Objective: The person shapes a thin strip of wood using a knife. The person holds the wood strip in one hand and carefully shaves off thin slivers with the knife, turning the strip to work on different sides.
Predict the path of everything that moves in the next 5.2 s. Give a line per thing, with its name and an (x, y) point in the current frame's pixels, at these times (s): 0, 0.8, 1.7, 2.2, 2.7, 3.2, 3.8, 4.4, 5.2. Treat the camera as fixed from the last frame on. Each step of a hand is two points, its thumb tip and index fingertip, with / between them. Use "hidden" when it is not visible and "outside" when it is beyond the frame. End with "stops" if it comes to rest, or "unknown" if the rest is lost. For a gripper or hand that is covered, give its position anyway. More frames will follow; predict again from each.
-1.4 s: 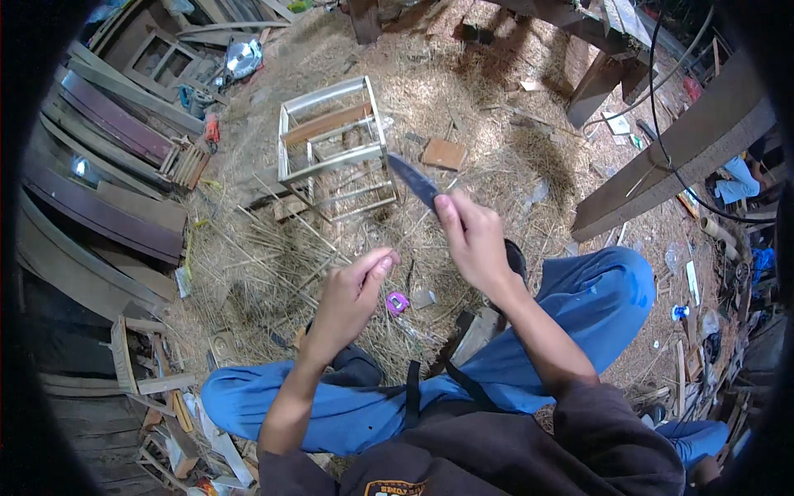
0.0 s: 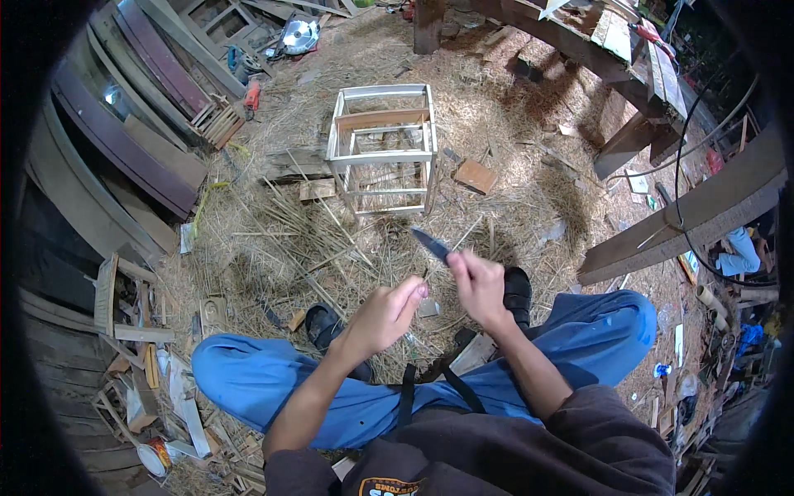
knife with a steel blade: (447, 257) (433, 265) (464, 228) (467, 228) (437, 251) (469, 229) (451, 247) (438, 248) (432, 238)
thin wood strip: (452, 249) (447, 245) (441, 243) (442, 247) (450, 240) (441, 247) (425, 273) (416, 269) (380, 259)
left hand: (421, 291)/(421, 291) (417, 285)/(417, 285) (406, 280)/(410, 277) (411, 285)/(408, 293) (408, 288)/(403, 292) (414, 295)/(414, 290) (409, 285)/(409, 282) (410, 269)/(416, 276) (375, 255)/(380, 267)
right hand: (459, 249)/(461, 262) (442, 257)/(448, 269) (460, 238)/(461, 239) (464, 231)/(466, 241) (449, 246)/(451, 254) (470, 232)/(470, 245) (430, 254)/(432, 252) (418, 251)/(419, 254) (417, 242)/(420, 233)

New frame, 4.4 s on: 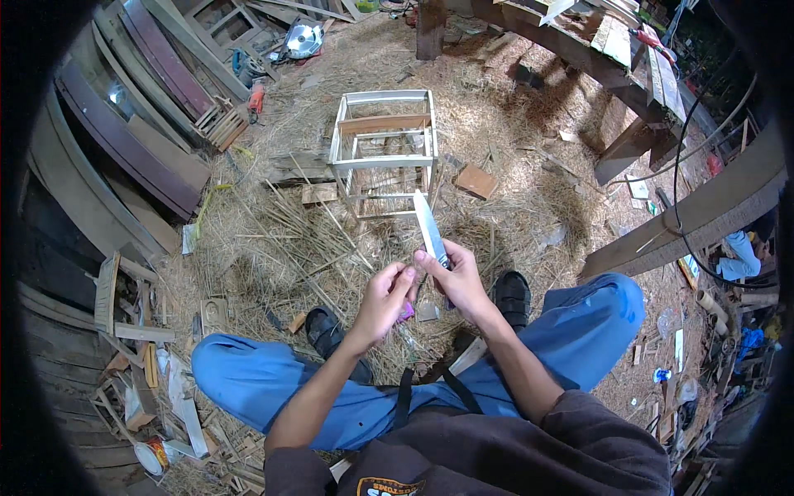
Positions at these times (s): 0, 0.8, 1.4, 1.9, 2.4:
knife with a steel blade: (438, 250) (433, 242) (403, 259) (423, 255) (429, 260)
thin wood strip: (416, 272) (381, 262) (361, 262) (366, 265) (379, 255)
left hand: (410, 272)/(416, 279) (376, 258)/(380, 269) (329, 231)/(334, 225) (339, 230)/(341, 221) (357, 236)/(357, 231)
right hand: (418, 253)/(419, 256) (418, 245)/(420, 236) (391, 269)/(393, 264) (404, 260)/(402, 263) (407, 275)/(404, 275)

